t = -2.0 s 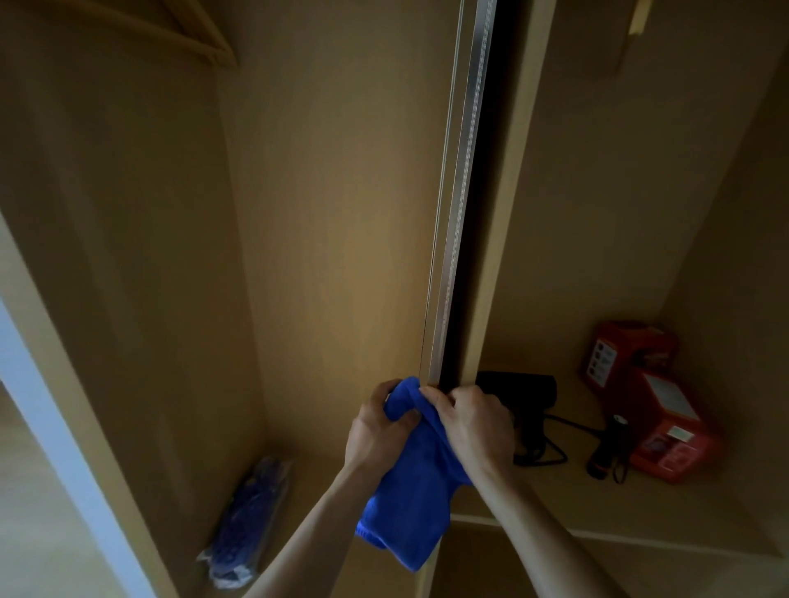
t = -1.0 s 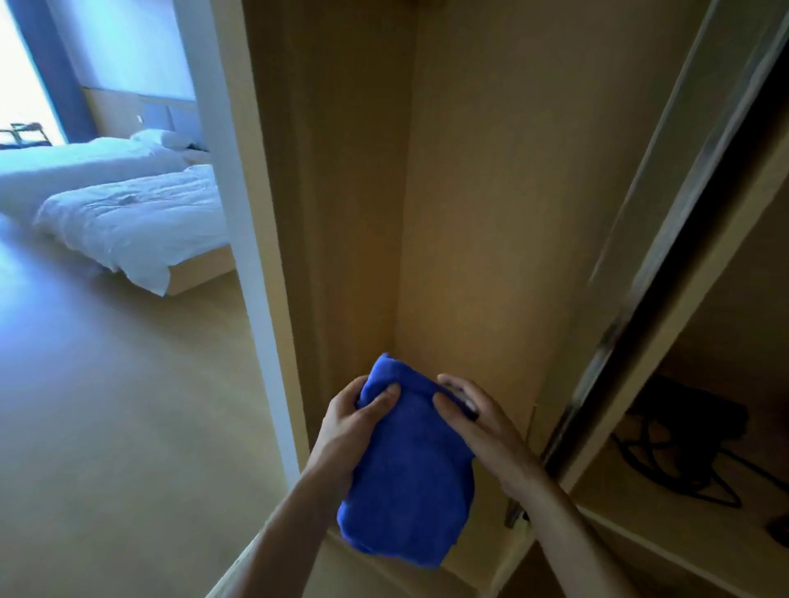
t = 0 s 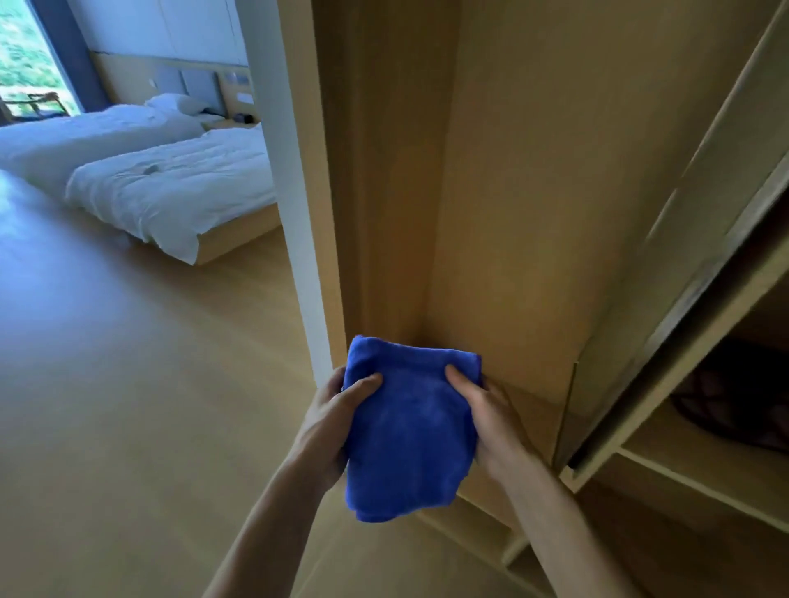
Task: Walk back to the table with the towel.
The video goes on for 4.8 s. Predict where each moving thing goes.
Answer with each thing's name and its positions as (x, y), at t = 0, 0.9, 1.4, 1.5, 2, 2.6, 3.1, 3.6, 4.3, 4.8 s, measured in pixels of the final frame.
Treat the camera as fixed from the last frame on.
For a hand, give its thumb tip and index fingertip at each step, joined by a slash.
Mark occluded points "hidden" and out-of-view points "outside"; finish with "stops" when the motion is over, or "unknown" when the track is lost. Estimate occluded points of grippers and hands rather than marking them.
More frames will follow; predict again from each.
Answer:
blue towel: (409, 428) (662, 464) (668, 544) outside outside hidden hidden hidden outside outside
left hand: (384, 376)/(384, 363) (664, 415)/(656, 394) (693, 499)/(702, 494) (713, 556)/(733, 541) outside unknown
right hand: (442, 368)/(438, 373) (760, 430)/(732, 423) (760, 562)/(762, 556) outside unknown

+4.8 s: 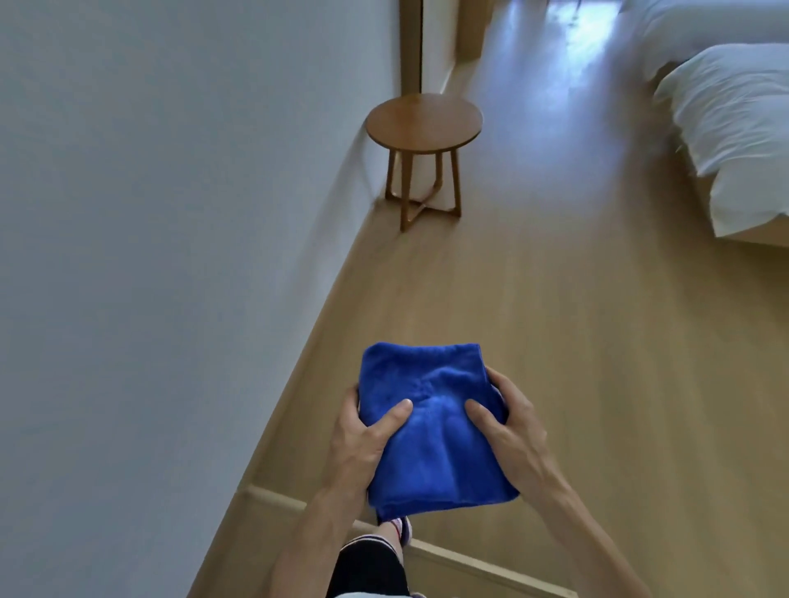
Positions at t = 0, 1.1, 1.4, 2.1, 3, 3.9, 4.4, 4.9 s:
blue towel: (432, 427) (515, 172) (524, 148) (488, 94) (513, 46) (477, 33) (459, 45) (454, 55)
left hand: (413, 403)/(388, 383) (504, 153)/(484, 154) (515, 129)/(496, 134) (484, 80)/(461, 88) (509, 35)/(490, 44) (469, 29)/(459, 31) (453, 41)/(443, 43) (452, 55)/(437, 56)
right hand: (471, 404)/(471, 370) (536, 160)/(538, 141) (543, 139)/(545, 122) (503, 87)/(506, 73) (527, 40)/(524, 32) (485, 26)/(480, 22) (462, 41)/(456, 38) (455, 54)/(453, 51)

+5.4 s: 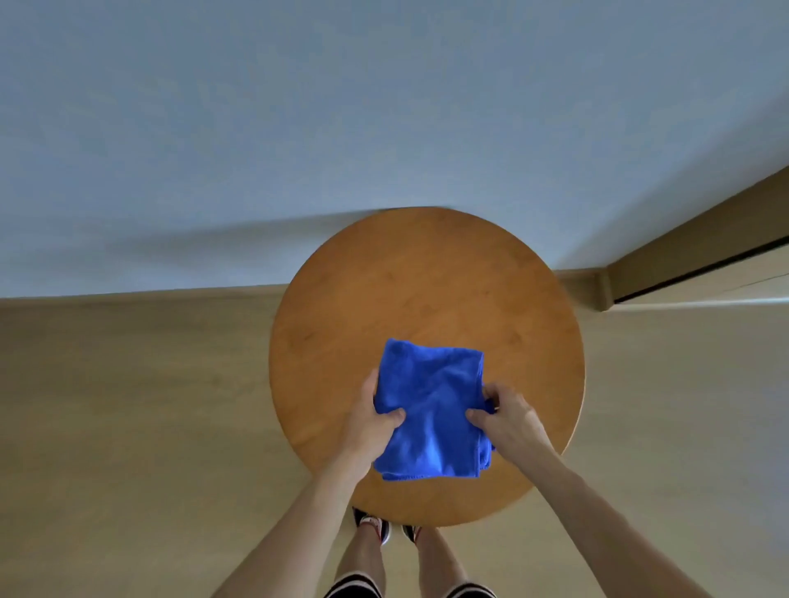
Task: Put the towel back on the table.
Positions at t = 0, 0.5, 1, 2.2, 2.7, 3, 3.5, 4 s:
blue towel: (432, 411) (424, 348) (427, 348) (410, 372) (415, 362) stops
left hand: (401, 412)/(399, 365) (393, 354)/(397, 317) (379, 353)/(389, 310) (387, 353)/(382, 342) (374, 350)/(366, 328) (422, 378)/(400, 338) (412, 399)/(390, 353) (417, 406)/(406, 368)
right hand: (470, 412)/(476, 401) (461, 360)/(466, 348) (453, 369)/(472, 376) (434, 344)/(445, 350) (454, 340)/(453, 333) (424, 347)/(414, 318) (421, 350)/(431, 318) (430, 363)/(456, 325)

